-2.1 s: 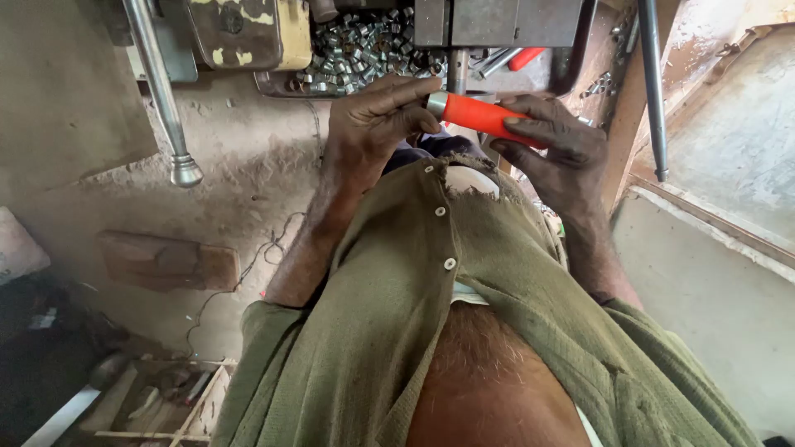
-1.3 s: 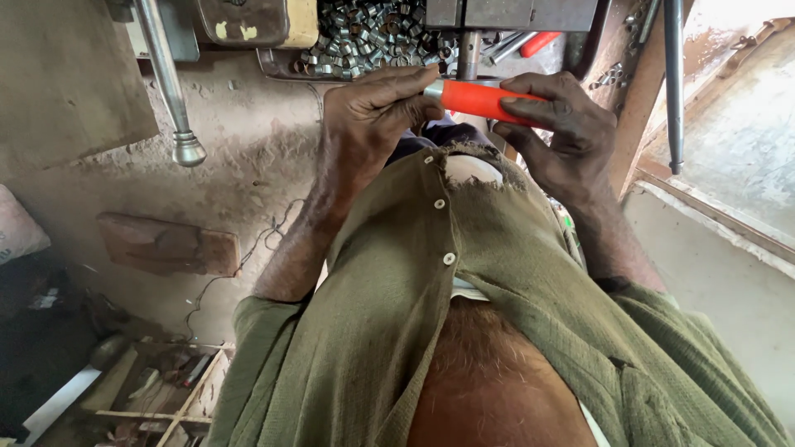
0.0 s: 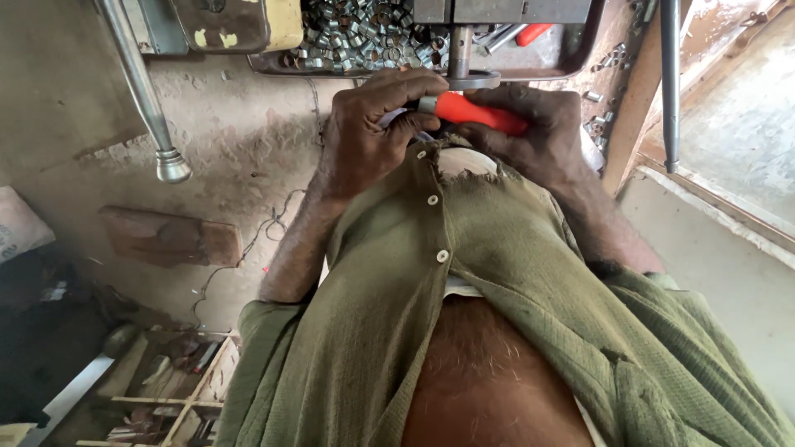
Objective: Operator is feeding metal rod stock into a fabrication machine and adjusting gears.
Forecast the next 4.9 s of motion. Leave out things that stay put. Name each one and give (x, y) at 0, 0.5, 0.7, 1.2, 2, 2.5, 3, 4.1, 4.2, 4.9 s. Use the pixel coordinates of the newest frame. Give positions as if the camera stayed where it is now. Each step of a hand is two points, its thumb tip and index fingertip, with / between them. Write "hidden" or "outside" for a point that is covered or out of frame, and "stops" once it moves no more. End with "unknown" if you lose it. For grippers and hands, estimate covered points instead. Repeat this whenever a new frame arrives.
red plastic tool handle: (479, 115) (474, 119) (474, 118) (470, 116) (467, 109) (465, 114) (449, 128) (474, 143) (482, 135) (551, 51)
small metal ferrule ring: (427, 106) (423, 109) (422, 109) (417, 108) (467, 108) (436, 112) (422, 131) (416, 143) (418, 138) (389, 36)
left hand: (442, 121)/(443, 83) (426, 112)/(438, 91) (427, 112)/(439, 90) (422, 112)/(436, 92) (464, 125)/(437, 44) (451, 137)/(437, 78) (435, 143)/(430, 111) (427, 155)/(427, 131) (427, 152)/(427, 125) (390, 48)/(360, 25)
right hand: (472, 134)/(478, 94) (468, 135)/(471, 94) (464, 134)/(469, 94) (461, 132)/(466, 96) (441, 114)/(449, 77) (453, 130)/(460, 96) (451, 147)/(449, 111) (463, 156)/(464, 128) (469, 139)/(472, 114) (548, 59)/(559, 50)

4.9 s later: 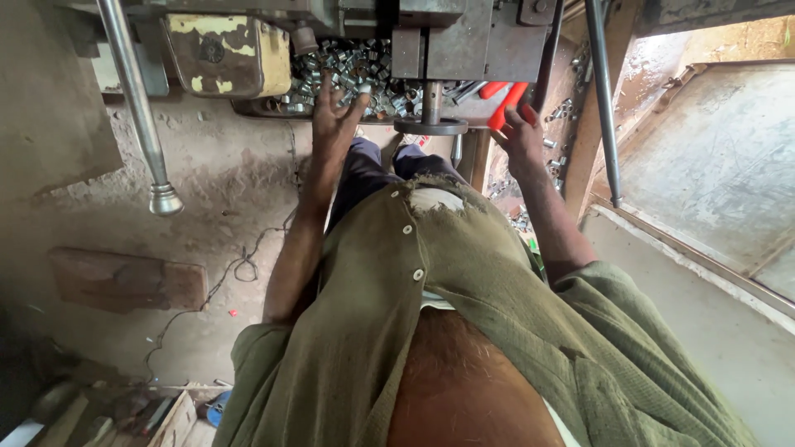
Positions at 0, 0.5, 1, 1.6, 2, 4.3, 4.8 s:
long steel lever with knob: (134, 89) (134, 89) (100, 3) (139, 23) (135, 31) (109, 25) (101, 20)
left hand: (365, 100)/(338, 79) (201, 167)/(201, 152) (183, 122)/(165, 96) (233, 124)/(224, 105) (236, 123)/(220, 100) (233, 126)/(231, 112) (230, 124)/(220, 100)
right hand: (505, 112)/(514, 104) (493, 91)/(507, 61) outside outside outside unknown

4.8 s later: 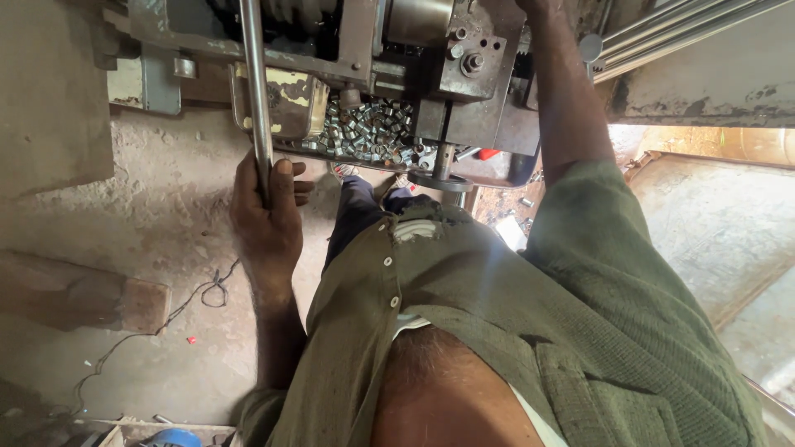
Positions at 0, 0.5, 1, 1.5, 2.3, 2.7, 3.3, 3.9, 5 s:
long steel lever with knob: (257, 87) (249, 80) (243, 65) (245, 79) (263, 118) (261, 101) (222, 52) (182, 24) (161, 63)
dark steel feed lever: (590, 68) (590, 68) (590, 68) (648, 121) (603, 111) (602, 109) (588, 92) (582, 87) (584, 95)
left hand: (283, 163)/(273, 142) (279, 164)/(270, 145) (277, 159)/(266, 145) (280, 170)/(260, 154) (285, 177)/(266, 163) (284, 178)/(262, 159) (231, 169)/(216, 151) (127, 152)/(127, 142) (33, 171)/(64, 163)

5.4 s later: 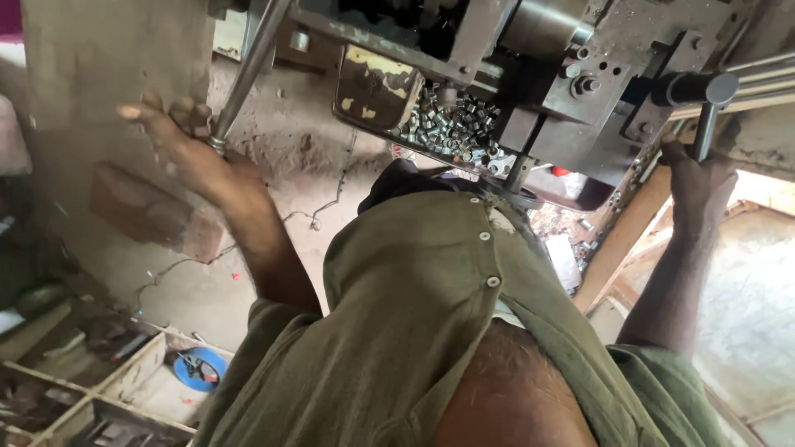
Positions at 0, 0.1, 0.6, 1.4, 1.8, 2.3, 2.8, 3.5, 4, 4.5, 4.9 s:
long steel lever with knob: (252, 62) (235, 73) (173, 57) outside outside outside outside (258, 2) stops
dark steel feed lever: (704, 133) (691, 130) (672, 127) (782, 210) stops
black handwheel: (511, 192) (511, 192) (511, 192) (511, 192) (514, 218) (520, 220) (523, 219) (530, 219) (527, 218) (525, 220) (520, 221)
left hand: (125, 119)/(153, 92) (106, 113)/(151, 101) (98, 114)/(80, 93) (80, 133)/(68, 104) (185, 150)/(125, 119) (112, 134)/(127, 122) (110, 141)/(118, 117) (109, 143)/(126, 125) (107, 142)/(124, 119) (110, 140)/(130, 120) (112, 146)/(115, 115)
right hand: (667, 146)/(708, 138) (657, 143)/(689, 138) (640, 140)/(652, 144) (584, 234)/(591, 239) (525, 228)/(537, 225) (536, 239)/(526, 243) (540, 242)/(525, 245) (579, 235)/(536, 237) (588, 238)/(544, 247) (591, 236)/(546, 244) (498, 209)/(497, 212)

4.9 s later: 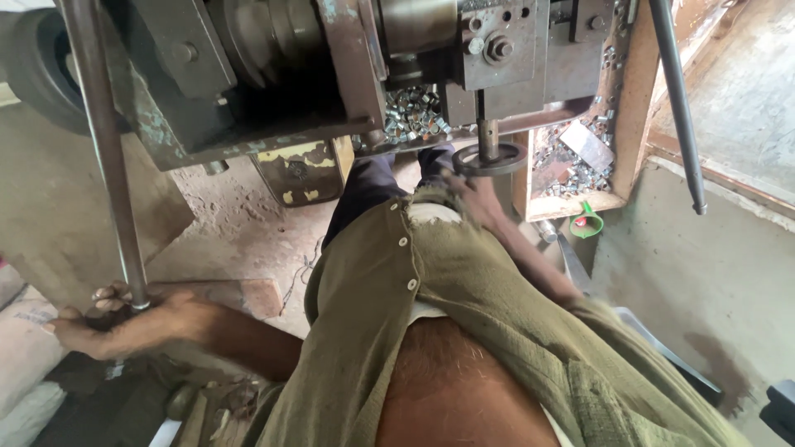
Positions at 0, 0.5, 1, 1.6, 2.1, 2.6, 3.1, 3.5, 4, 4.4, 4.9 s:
long steel lever with knob: (108, 143) (112, 146) (132, 145) (106, 143) (113, 142) (110, 142) (108, 146) (116, 146) (106, 146) (104, 147) (104, 152)
left hand: (74, 339)/(66, 307) (159, 319)/(70, 330) (141, 293)/(104, 322) (141, 324)/(60, 325) (72, 339)/(70, 310) (101, 345)/(69, 316) (105, 336)/(53, 333) (169, 310)/(82, 328) (99, 340)/(48, 333) (70, 350)/(67, 312) (78, 353)/(63, 319)
right hand: (455, 166)/(460, 164) (463, 174)/(461, 177) (458, 163)/(463, 168) (506, 171)/(501, 162) (548, 155)/(510, 166) (559, 145)/(523, 166) (468, 163)/(471, 157) (462, 173)/(459, 168) (483, 182)/(476, 179) (482, 174)/(475, 172) (551, 145)/(519, 174)

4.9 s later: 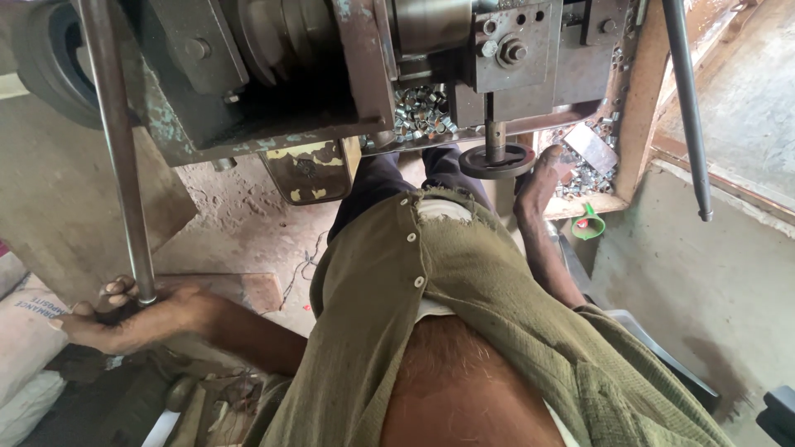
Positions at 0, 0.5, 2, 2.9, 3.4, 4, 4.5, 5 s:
long steel lever with knob: (119, 140) (125, 139) (131, 141) (138, 144) (138, 148) (132, 141) stops
left hand: (84, 340)/(70, 305) (121, 329)/(48, 321) (109, 331)/(68, 319) (153, 309)/(86, 314) (175, 302)/(92, 323) (104, 336)/(67, 308) (156, 307)/(81, 320) (121, 326)/(69, 317)
right hand: (561, 150)/(527, 179) (469, 172)/(469, 166) (556, 158)/(522, 178) (490, 173)/(483, 175) (472, 180)/(467, 177) (511, 172)/(505, 165) (559, 153)/(522, 163) (569, 149)/(529, 166)

